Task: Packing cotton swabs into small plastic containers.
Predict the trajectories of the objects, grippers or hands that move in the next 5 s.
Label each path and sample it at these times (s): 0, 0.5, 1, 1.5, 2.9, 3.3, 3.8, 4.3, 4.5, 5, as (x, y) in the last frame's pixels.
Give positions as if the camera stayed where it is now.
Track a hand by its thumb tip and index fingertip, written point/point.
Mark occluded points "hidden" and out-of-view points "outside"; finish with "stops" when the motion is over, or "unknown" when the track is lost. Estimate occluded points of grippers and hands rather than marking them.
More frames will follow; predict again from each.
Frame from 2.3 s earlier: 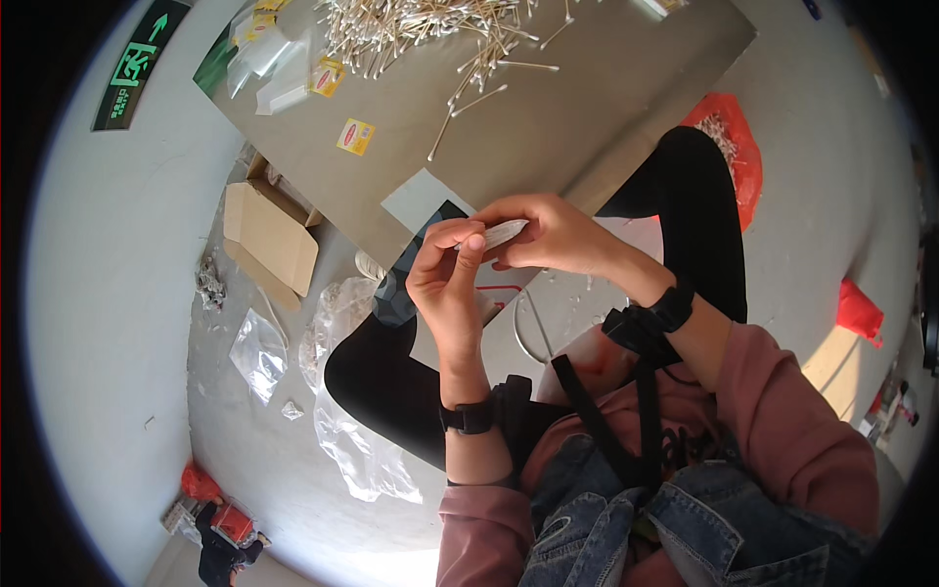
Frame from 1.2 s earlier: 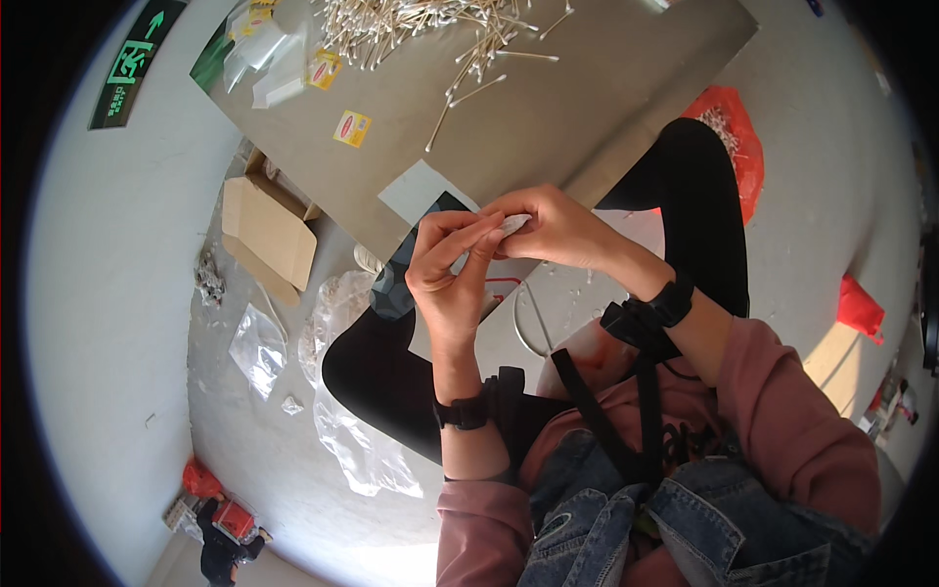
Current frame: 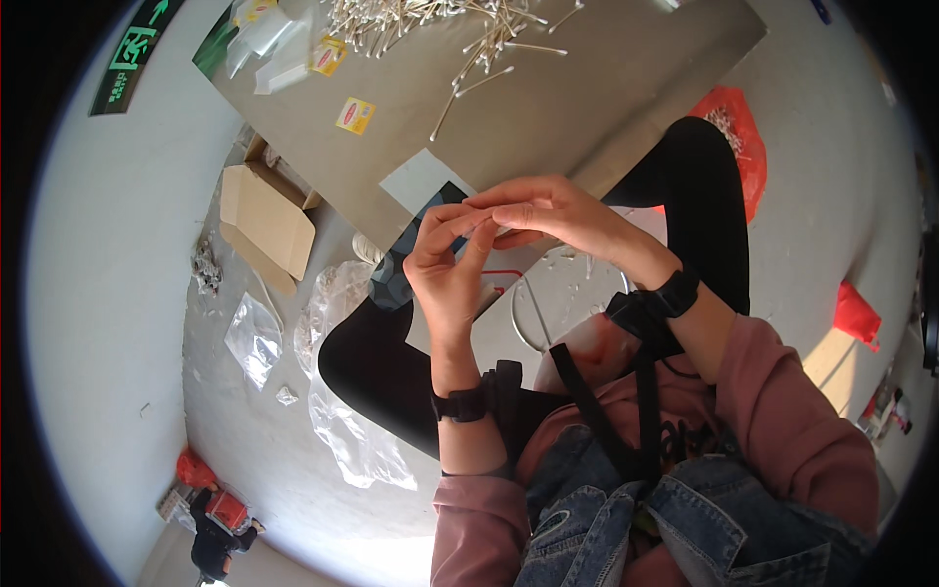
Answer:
clear plastic bag of cotton swabs with yellow label: (493, 230) (487, 223) (495, 222) (500, 216) (511, 253) (519, 250) (519, 246) (518, 249) (507, 254) (510, 251)
left hand: (490, 225)/(486, 207) (486, 225)/(481, 204) (493, 229)/(489, 207) (491, 227)/(485, 209) (505, 264)/(496, 259) (505, 257)/(497, 255) (504, 263)/(494, 253) (505, 263)/(496, 251) (509, 266)/(497, 248) (489, 264)/(490, 247)
right hand: (494, 209)/(468, 204) (496, 204)/(467, 196) (503, 183)/(471, 196) (509, 219)/(488, 196) (527, 243)/(523, 233) (536, 240)/(513, 220) (538, 236)/(511, 211) (539, 239)/(514, 224) (534, 238)/(515, 228) (533, 233)/(515, 224)

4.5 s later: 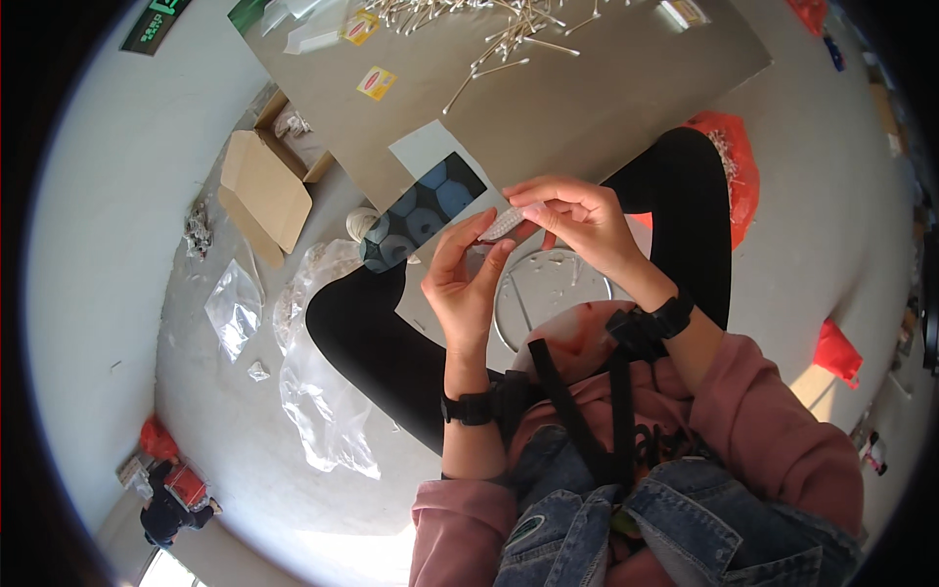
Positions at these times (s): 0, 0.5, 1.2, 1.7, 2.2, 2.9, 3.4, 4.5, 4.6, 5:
clear plastic bag of cotton swabs with yellow label: (502, 225) (505, 222) (505, 218) (497, 221) (504, 216) (504, 215) (522, 275) (532, 275) (544, 269) (531, 285)
left hand: (502, 237)/(493, 219) (483, 232)/(486, 217) (494, 229)/(493, 212) (485, 228)/(481, 222) (493, 228)/(490, 215) (486, 216)/(481, 204) (493, 227)/(503, 226) (489, 224)/(532, 215) (494, 224)/(532, 220) (487, 227)/(526, 226)
right hand: (530, 210)/(512, 200) (529, 207)/(513, 197) (526, 206)/(509, 200) (518, 208)/(506, 207) (515, 212)/(507, 208) (519, 204)/(510, 198) (519, 226)/(515, 216) (516, 302)/(490, 289) unknown

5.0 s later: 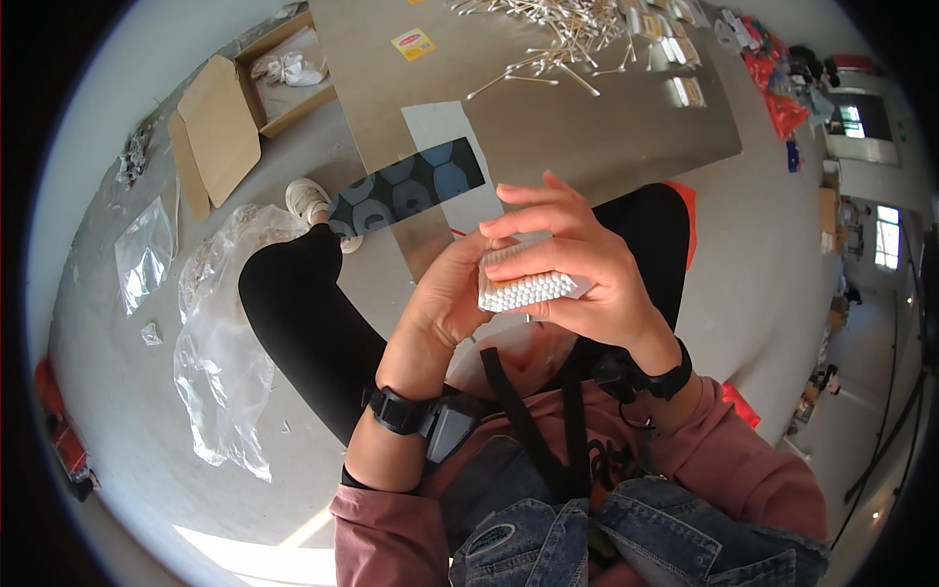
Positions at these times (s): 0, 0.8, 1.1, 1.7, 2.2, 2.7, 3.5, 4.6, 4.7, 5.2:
clear plastic bag of cotton swabs with yellow label: (525, 285) (465, 174) (481, 198) (490, 197) (488, 197) (492, 197) (493, 196) (500, 200) stops
left hand: (485, 218)/(523, 228) (454, 192)/(442, 185) (491, 209)/(476, 185) (466, 212)/(460, 199) (473, 211)/(465, 184) (472, 210)/(468, 188) (469, 209)/(469, 190) (476, 214)/(482, 189) (488, 216)/(492, 192) (477, 221)/(486, 201)
right hand: (514, 303)/(498, 278) (544, 234)/(532, 159) (508, 193)/(498, 182) (525, 192)/(513, 184) (520, 199)/(511, 188) (518, 201)/(508, 189) (515, 197)/(508, 188) (517, 197)/(509, 191) (519, 197)/(510, 192) (513, 201)/(506, 200)

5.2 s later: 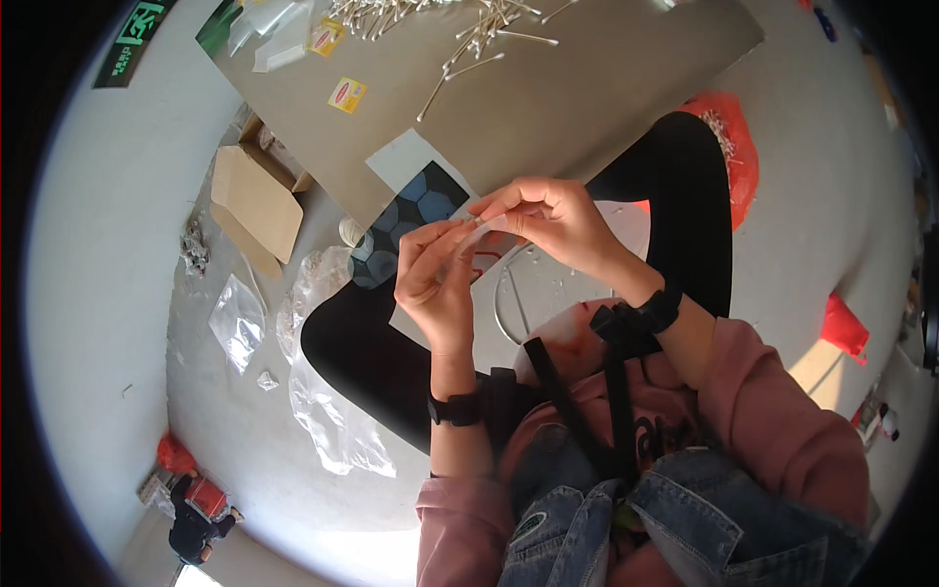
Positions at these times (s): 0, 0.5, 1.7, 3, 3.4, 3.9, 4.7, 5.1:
clear plastic bag of cotton swabs with yellow label: (486, 229) (481, 242) (482, 242) (523, 259) (547, 288) (555, 290) (549, 305) (542, 320)
left hand: (475, 248)/(472, 230) (469, 249)/(463, 239) (455, 248)/(452, 237) (481, 237)/(480, 233) (501, 241)/(528, 235) (507, 247)/(524, 232) (507, 315)/(486, 282) (506, 320)/(478, 283)
right hand: (494, 224)/(489, 224) (494, 235)/(489, 229) (505, 220)/(501, 218) (513, 211)/(496, 201) (554, 303)/(507, 280) (546, 324)/(519, 304) (530, 313)/(504, 278) (525, 318)/(497, 293)

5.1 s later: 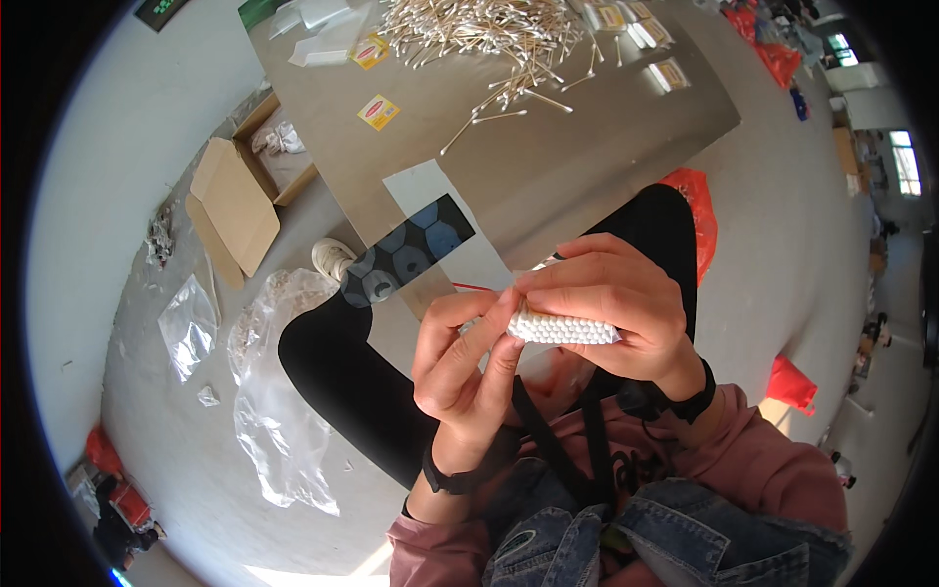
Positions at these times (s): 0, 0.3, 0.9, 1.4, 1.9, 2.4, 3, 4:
clear plastic bag of cotton swabs with yellow label: (562, 326) (566, 334) (549, 295) (551, 310) (506, 328) (559, 320) (564, 313) (583, 316)
left hand: (523, 327)/(507, 288) (525, 334)/(508, 292) (553, 332)/(474, 258) (534, 333)/(505, 299) (538, 339)/(486, 287) (550, 349)/(530, 306) (563, 358)/(529, 306) (548, 354)/(533, 309)
right hand: (542, 326)/(534, 293) (541, 332)/(534, 301) (560, 319)/(567, 263) (560, 330)/(565, 279) (529, 332)/(531, 297) (527, 341)/(520, 301) (567, 342)/(524, 304) (563, 341)/(549, 299)

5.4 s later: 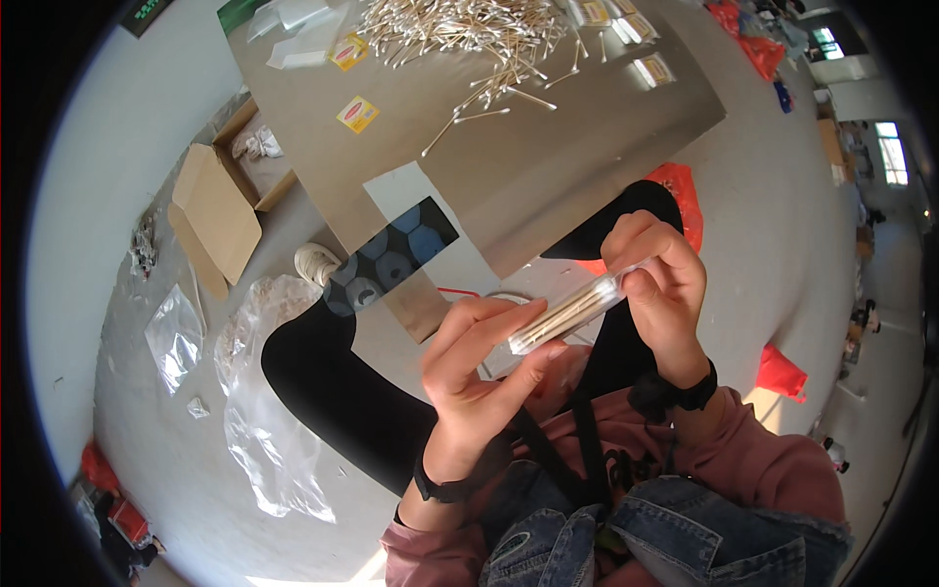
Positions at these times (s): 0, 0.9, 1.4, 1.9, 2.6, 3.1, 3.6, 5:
clear plastic bag of cotton swabs with yellow label: (568, 313) (596, 317) (577, 330) (561, 338) (596, 360) (598, 361) (602, 358) (569, 318)
left hand: (557, 347)/(536, 302) (527, 347)/(530, 316) (523, 347)/(528, 332) (516, 353)/(514, 343) (528, 393)/(545, 371) (530, 392)/(545, 377) (553, 392)/(561, 359) (538, 330)/(532, 292)
right hand: (618, 285)/(619, 268) (612, 285)/(636, 270) (564, 321)/(605, 296) (545, 333)/(584, 309) (601, 355)/(635, 306) (609, 355)/(638, 302) (613, 341)/(642, 293) (569, 274)/(593, 266)

